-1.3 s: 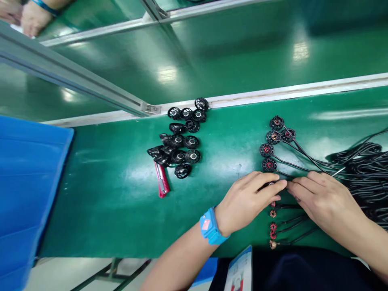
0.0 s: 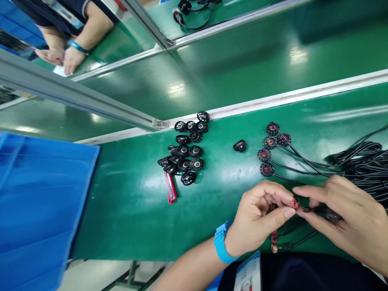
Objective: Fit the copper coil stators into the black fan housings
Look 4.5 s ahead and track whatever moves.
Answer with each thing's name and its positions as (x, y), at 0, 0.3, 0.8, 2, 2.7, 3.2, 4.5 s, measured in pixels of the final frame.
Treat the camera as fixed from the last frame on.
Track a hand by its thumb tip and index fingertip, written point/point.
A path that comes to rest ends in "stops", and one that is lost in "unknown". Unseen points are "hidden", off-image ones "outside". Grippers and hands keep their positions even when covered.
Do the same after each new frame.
screwdriver with dark handle: (332, 216) (333, 216) (334, 218) outside (342, 164) (334, 174) (369, 231)
black fan housing: (240, 146) (240, 146) (240, 146) (240, 146) (240, 146) (240, 146) (239, 176)
red coil stator with cable: (293, 204) (293, 205) (291, 205) (361, 185) outside outside (318, 214)
left hand: (299, 215)/(289, 205) (297, 218)/(281, 189) (298, 215)/(289, 205) (241, 158)/(232, 139) (248, 161)/(245, 150) (250, 160)/(249, 143) (235, 185)/(231, 184)
right hand: (303, 206)/(297, 194) (301, 206)/(296, 203) (302, 209)/(302, 209) (365, 183)/(357, 184) outside outside (327, 212)/(324, 216)

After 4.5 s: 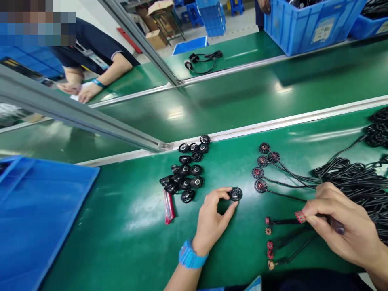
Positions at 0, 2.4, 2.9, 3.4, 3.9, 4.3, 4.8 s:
screwdriver with dark handle: (336, 226) (304, 209) (298, 209) (292, 209) (287, 208) stops
black fan housing: (236, 194) (275, 202) (275, 204) (274, 202) stops
left hand: (233, 202)/(229, 201) (269, 210)/(277, 209) (270, 209)/(272, 210) (271, 210)/(271, 211) stops
right hand: (309, 216)/(303, 217) (309, 223)/(295, 212) unknown

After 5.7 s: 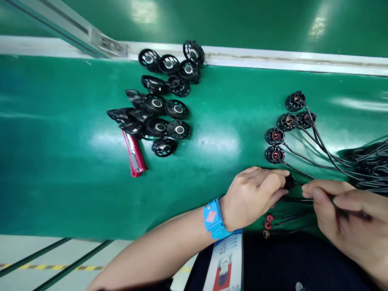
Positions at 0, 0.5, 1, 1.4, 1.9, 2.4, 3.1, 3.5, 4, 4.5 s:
screwdriver with dark handle: (330, 197) (349, 218) (368, 239) (355, 237) (338, 234) (354, 248) (354, 229) hidden hidden hidden
black fan housing: (289, 181) (286, 166) stops
black fan housing: (164, 146) (164, 146) (164, 146) (164, 146) (164, 146) (164, 146) (164, 146) (177, 142) (196, 136) (239, 159)
red coil stator with cable: (269, 219) (269, 219) (269, 219) (273, 201) (280, 201) (285, 208) (302, 203) outside hidden hidden
left hand: (289, 190)/(284, 190) (284, 181)/(281, 175) (287, 223)/(277, 214) (299, 233)/(297, 209) (297, 228)/(280, 201) (300, 234)/(281, 207) (287, 212)/(277, 184) (201, 161)/(183, 132) (204, 174)/(201, 161) (248, 171)/(238, 157)

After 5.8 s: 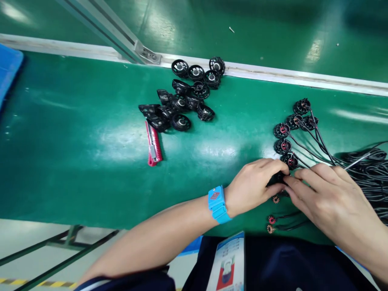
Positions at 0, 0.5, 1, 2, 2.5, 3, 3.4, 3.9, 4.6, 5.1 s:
screwdriver with dark handle: (356, 162) (339, 175) (322, 188) hidden hidden (378, 211) (325, 205) (346, 215) hidden hidden
black fan housing: (277, 179) (284, 175) (283, 172) (285, 164) stops
copper coil stator with cable: (270, 229) (270, 229) (270, 229) (270, 229) (276, 218) (283, 205) (290, 192) (297, 196) outside hidden
left hand: (284, 186)/(289, 177) (283, 184)/(287, 188) (282, 185)/(287, 185) (287, 202)/(271, 187) (284, 239)/(280, 230) (301, 204)/(299, 204) (309, 219)/(285, 192) (306, 212)/(292, 195) (228, 142)/(227, 106) (218, 128)/(207, 105)

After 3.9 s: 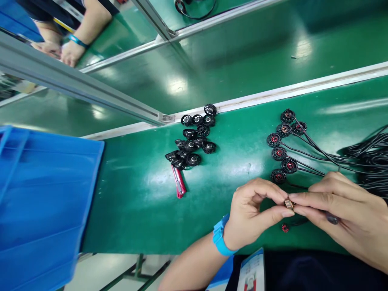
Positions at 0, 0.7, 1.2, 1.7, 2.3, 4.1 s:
screwdriver with dark handle: (332, 217) hidden hidden hidden (350, 160) (324, 193)
black fan housing: (209, 147) (209, 147) (209, 147) (238, 152) (260, 175) (283, 183)
copper coil stator with cable: (289, 205) outside hidden hidden (285, 174) hidden
left hand: (297, 219)/(282, 205) (230, 165)/(218, 141) (220, 155)/(206, 141) (238, 164)/(245, 160) (265, 182)/(265, 168) (283, 190)/(279, 184)
right hand: (303, 204)/(290, 200) outside outside unknown

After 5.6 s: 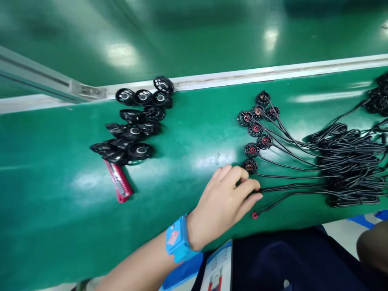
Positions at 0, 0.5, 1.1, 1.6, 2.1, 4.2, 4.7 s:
screwdriver with dark handle: hidden hidden (300, 198) (309, 210) (314, 212) hidden (308, 168)
black fan housing: (141, 151) (141, 151) (141, 151) (141, 151) (141, 151) (210, 160) (237, 186)
copper coil stator with cable: hidden (254, 198) (264, 196) (272, 205) (273, 205) hidden hidden
left hand: (260, 196)/(257, 192) (255, 199)/(254, 197) (269, 203)/(264, 193) (277, 218)/(265, 205) (278, 215)/(266, 206) (205, 153)/(209, 152) (238, 196)/(243, 180)

